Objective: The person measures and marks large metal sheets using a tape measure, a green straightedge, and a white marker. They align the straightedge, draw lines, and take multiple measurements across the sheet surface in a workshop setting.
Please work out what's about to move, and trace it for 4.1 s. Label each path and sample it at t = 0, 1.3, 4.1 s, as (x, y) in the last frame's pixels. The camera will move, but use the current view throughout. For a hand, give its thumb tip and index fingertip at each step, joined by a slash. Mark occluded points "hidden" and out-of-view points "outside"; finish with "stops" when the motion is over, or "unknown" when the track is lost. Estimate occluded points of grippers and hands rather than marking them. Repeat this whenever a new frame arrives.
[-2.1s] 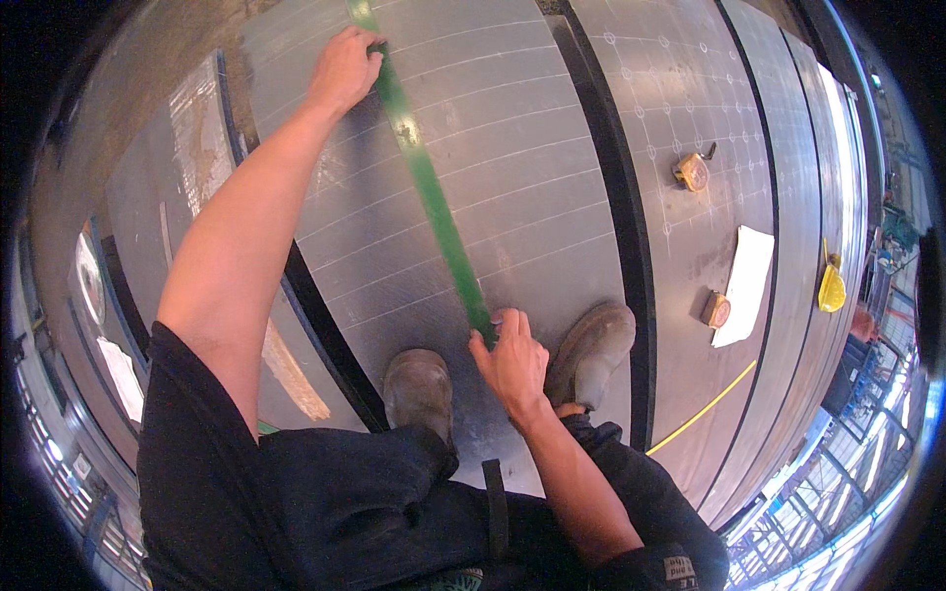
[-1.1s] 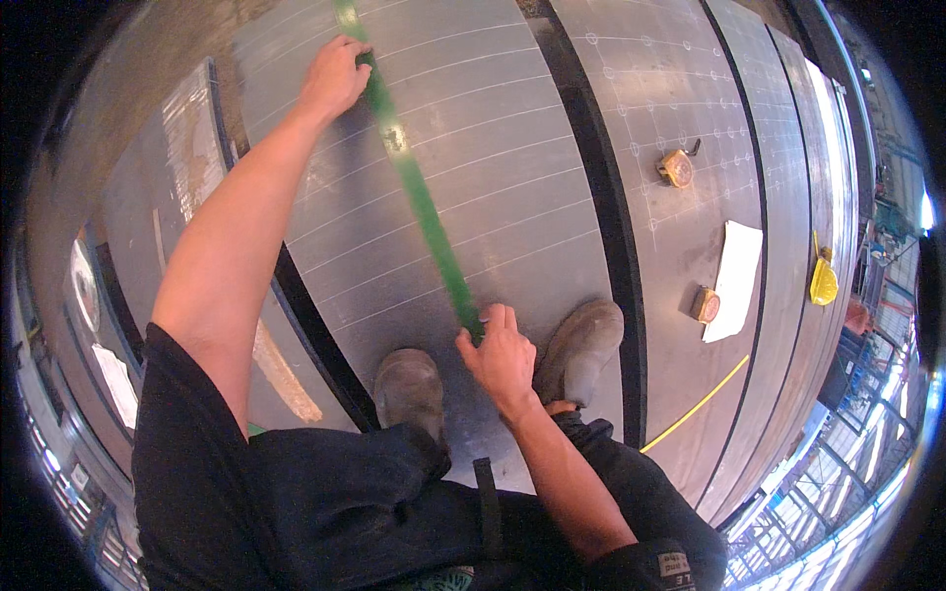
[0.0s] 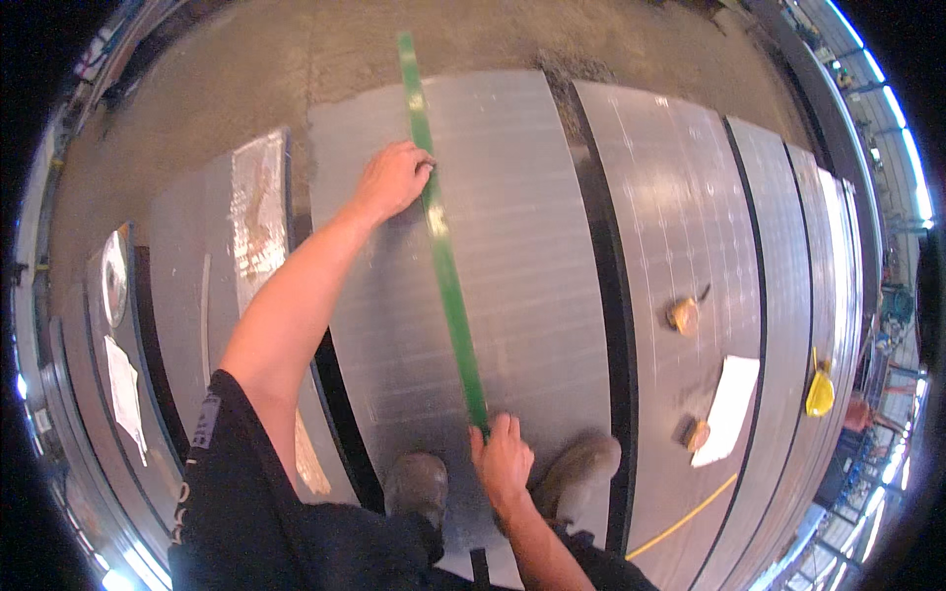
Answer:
green straightedge strip: (440, 244) (434, 197) (434, 246)
left hand: (426, 168)/(428, 162) (412, 93)/(400, 90) (389, 83)/(385, 81)
right hand: (473, 430)/(496, 427) (476, 452)/(498, 446) (472, 439)/(492, 434)

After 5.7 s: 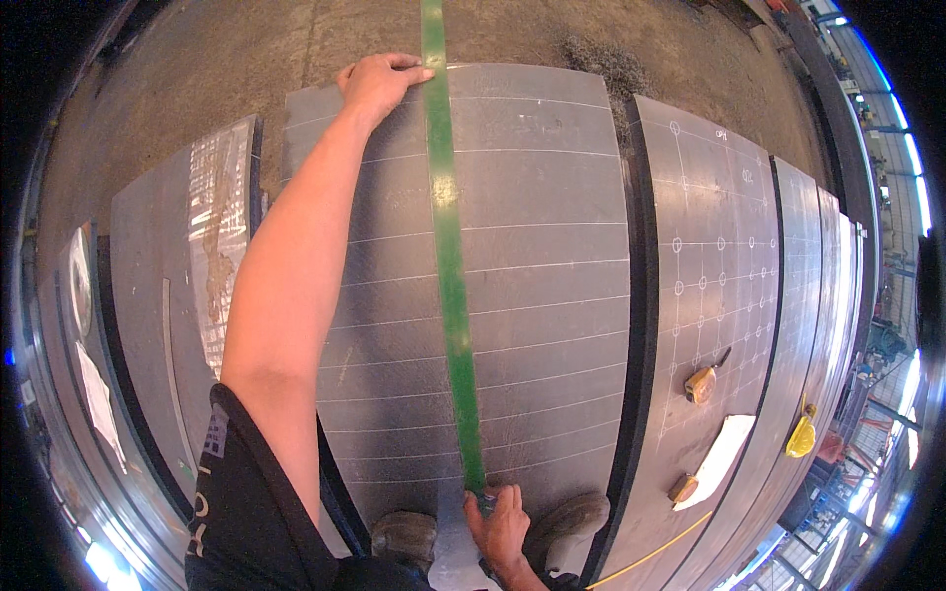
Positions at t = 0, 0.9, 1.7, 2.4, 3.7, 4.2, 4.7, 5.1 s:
green straightedge strip: (448, 229) (446, 224) (448, 226) (454, 265) (453, 281) (455, 263) (454, 250) (456, 255)
white marker stick: hidden hidden hidden hidden (515, 437) (499, 117) (455, 61) (457, 104)
left hand: (432, 75)/(413, 63) (430, 72)/(412, 59) (431, 74)/(428, 63) (433, 179)/(437, 101) (430, 221)/(435, 128) (439, 226)/(439, 141) stops
right hand: (468, 497)/(490, 492) (469, 493)/(491, 489) (468, 492)/(491, 488) (471, 487)/(493, 482) (500, 451)/(512, 432) (504, 122)/(512, 115) (459, 69)/(469, 67) (458, 122)/(468, 120)

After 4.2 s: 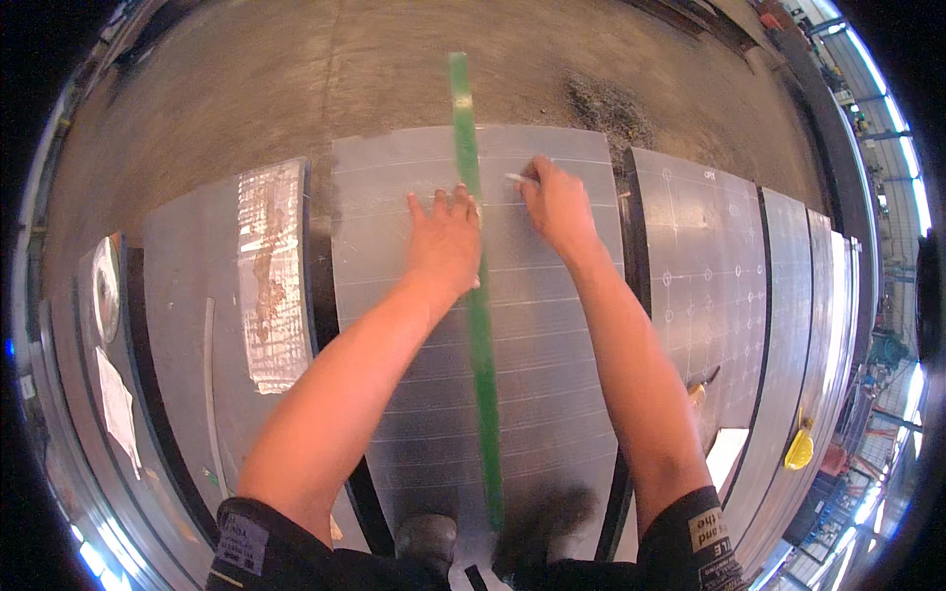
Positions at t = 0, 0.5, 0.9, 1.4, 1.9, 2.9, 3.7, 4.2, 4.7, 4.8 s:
green straightedge strip: (479, 303) (478, 287) (479, 293) (481, 313) (479, 330) (479, 353) (477, 324) (431, 352) (173, 373) (135, 368)
white marker stick: (517, 179) (479, 125) (482, 167) (498, 337) (503, 390) (508, 539) hidden hidden (493, 495) (516, 480)
left hand: (465, 271)/(466, 197) (464, 268)/(464, 201) (467, 271)/(466, 198) (463, 270)/(467, 190) (455, 263)/(461, 187) (453, 254)/(459, 186) (447, 481)/(445, 462) (444, 430)/(435, 421) (241, 470)/(237, 469) (225, 494)/(223, 493)
right hand: (522, 184)/(528, 177) (483, 133)/(491, 130) (483, 183)/(491, 181) (501, 358)/(509, 352) (513, 408)/(521, 404) (514, 531)/(524, 529) (483, 500)/(509, 497) (440, 525)/(454, 516) (484, 510)/(490, 496) (507, 494)/(510, 478)

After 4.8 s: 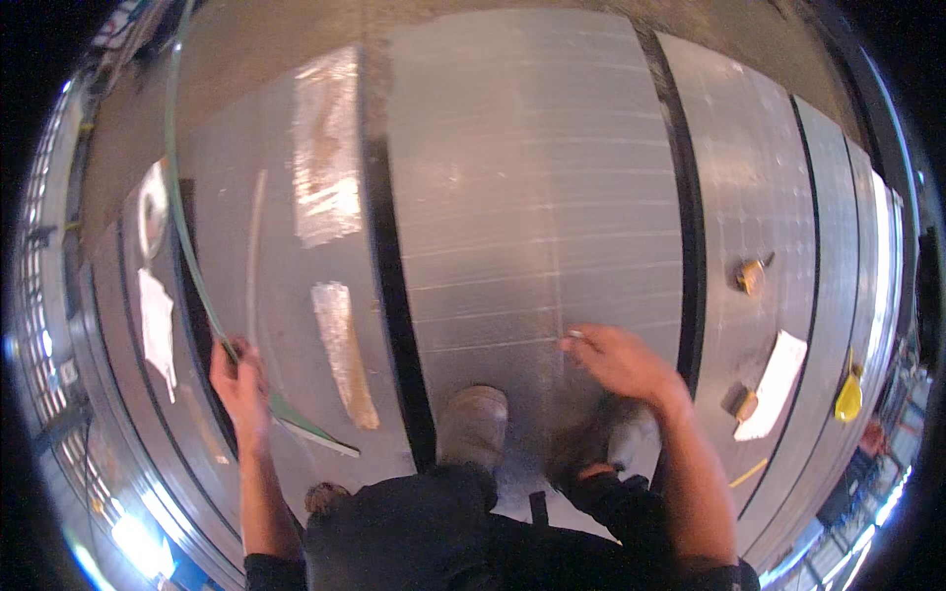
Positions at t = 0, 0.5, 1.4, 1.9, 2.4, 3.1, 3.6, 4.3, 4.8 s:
green straightedge strip: (177, 214) (270, 299) (298, 320) stops
white marker stick: (573, 335) (689, 325) hidden hidden hidden hidden hidden hidden hidden
yellow measuring tape strip: (735, 482) (735, 482) (661, 523) (660, 526) (741, 383) (600, 351) (915, 331) (679, 293) (704, 250)
left hand: (248, 351)/(246, 351) (301, 425)/(275, 410) (529, 215)/(575, 178) (498, 302)/(515, 257) (565, 314)/(620, 270) (414, 303)/(415, 288) (678, 352)/(697, 270) (531, 281)/(528, 281) (560, 225)/(555, 222)
right hand: (565, 346)/(567, 339) (701, 343)/(693, 330) (658, 516)/(658, 521) (647, 527)/(648, 528) (733, 394)/(731, 383) (659, 311)/(660, 305) (897, 254)/(877, 230) (644, 327)/(633, 323) (760, 397)/(770, 401)

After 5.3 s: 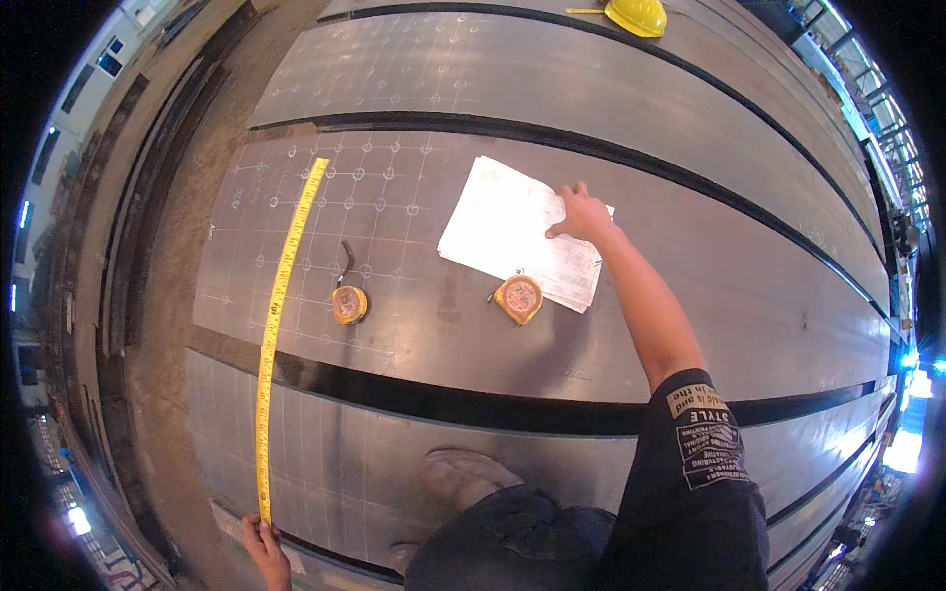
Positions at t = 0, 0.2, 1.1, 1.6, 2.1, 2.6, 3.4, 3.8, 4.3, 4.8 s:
yellow measuring tape strip: (268, 352) (258, 339) (256, 346) (248, 353) (246, 450) (355, 488) (375, 483) (376, 466) (364, 488) (368, 496)
left hand: (261, 522)/(264, 520) (258, 514)/(262, 515) (258, 511)/(262, 511) (258, 510)/(261, 510) (290, 538)/(287, 531) (356, 570)/(352, 566) (374, 558)/(370, 558) (375, 557)/(369, 556) (366, 549)/(359, 548) (370, 547)/(364, 546)
right hand: (551, 239)/(562, 191) (550, 237)/(559, 189) (550, 236)/(559, 188) (549, 236)/(558, 190) (557, 230)/(565, 181) (397, 362)/(377, 351) (380, 414)/(376, 410) (372, 414)/(368, 410) (364, 405)/(359, 399) (367, 409)/(363, 404)

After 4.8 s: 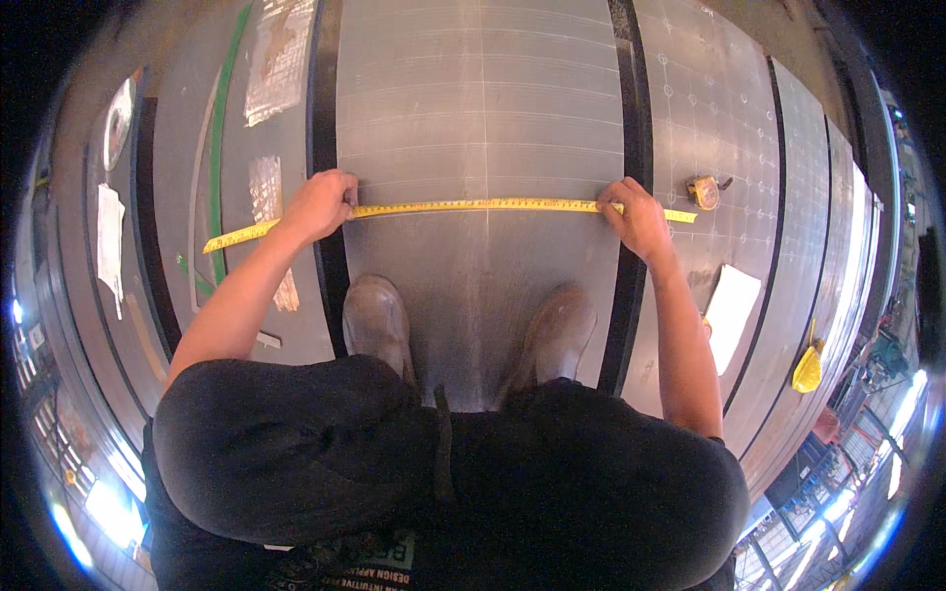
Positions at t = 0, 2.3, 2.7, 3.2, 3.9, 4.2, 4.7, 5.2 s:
white marker stick: hidden (567, 218) (532, 218) (532, 218) (479, 231) (450, 223) (444, 219) (448, 252)
right hand: (604, 204)/(606, 198) (576, 223)/(579, 213) (533, 224)/(540, 228) (531, 223)/(538, 226) (485, 238)/(493, 233) (451, 230)/(461, 235) (444, 226)/(455, 230) (447, 250)/(459, 251)

